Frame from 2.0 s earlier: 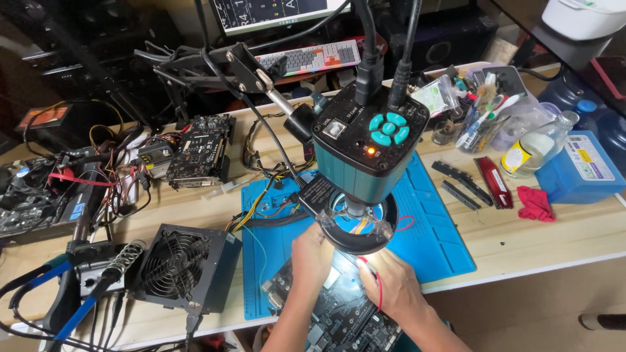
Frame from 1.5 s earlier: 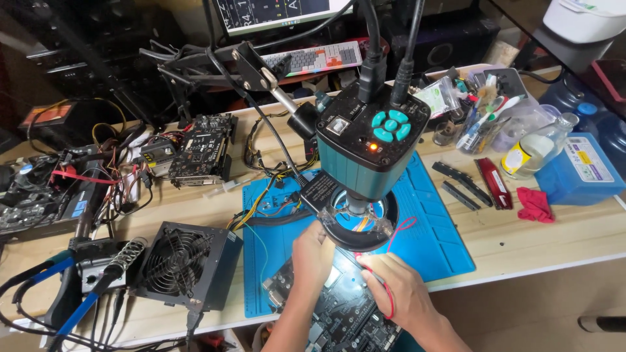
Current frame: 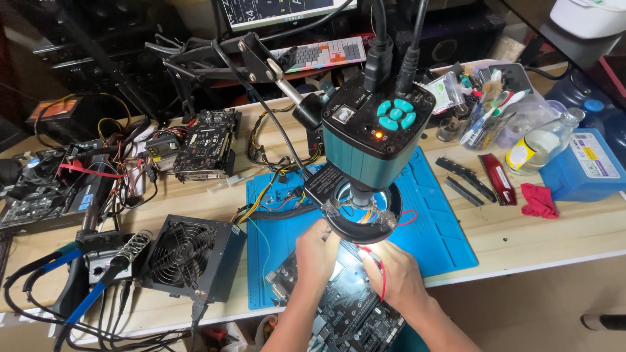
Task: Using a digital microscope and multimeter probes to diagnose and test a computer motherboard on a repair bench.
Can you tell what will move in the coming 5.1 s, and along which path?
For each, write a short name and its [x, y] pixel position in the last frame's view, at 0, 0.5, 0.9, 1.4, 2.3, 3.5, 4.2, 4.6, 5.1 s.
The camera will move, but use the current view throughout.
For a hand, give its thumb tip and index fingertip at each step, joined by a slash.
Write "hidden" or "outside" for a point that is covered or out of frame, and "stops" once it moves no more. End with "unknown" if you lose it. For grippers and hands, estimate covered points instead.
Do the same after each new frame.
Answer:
red multimeter probe: [367, 250] [366, 250] [366, 250] [366, 250] [367, 251] [370, 255] [374, 261] stops
right hand: [365, 254]/[358, 247] [366, 255]/[361, 252] [365, 253]/[361, 255] [362, 252]/[360, 250] [365, 253]/[362, 256] [367, 255]/[366, 264] [367, 252]/[367, 260] [370, 253]/[375, 268] [369, 254]/[368, 261]

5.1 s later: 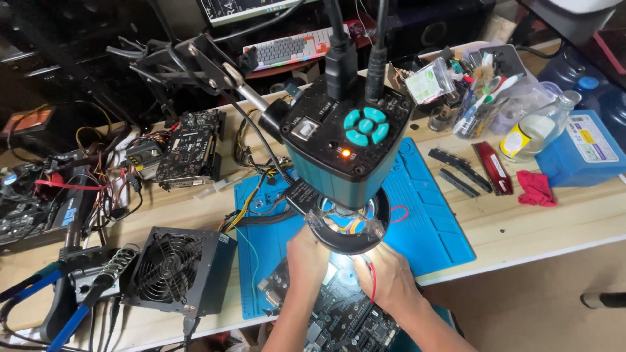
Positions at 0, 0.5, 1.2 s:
left hand: [325, 230]/[327, 243] [329, 224]/[335, 228] [329, 227]/[330, 243]

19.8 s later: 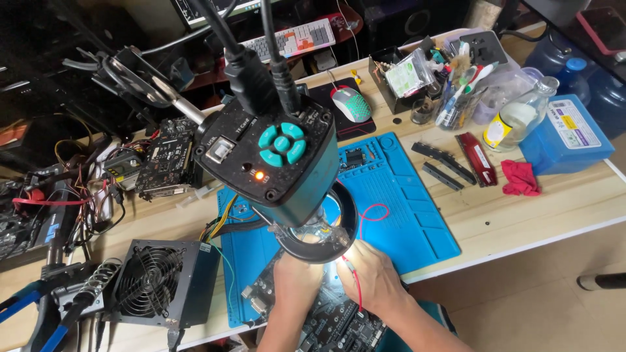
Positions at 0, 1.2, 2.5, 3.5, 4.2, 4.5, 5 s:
left hand: [319, 252]/[322, 257] [315, 232]/[312, 243] [315, 230]/[306, 247] [317, 228]/[318, 234] [316, 228]/[316, 237] stops

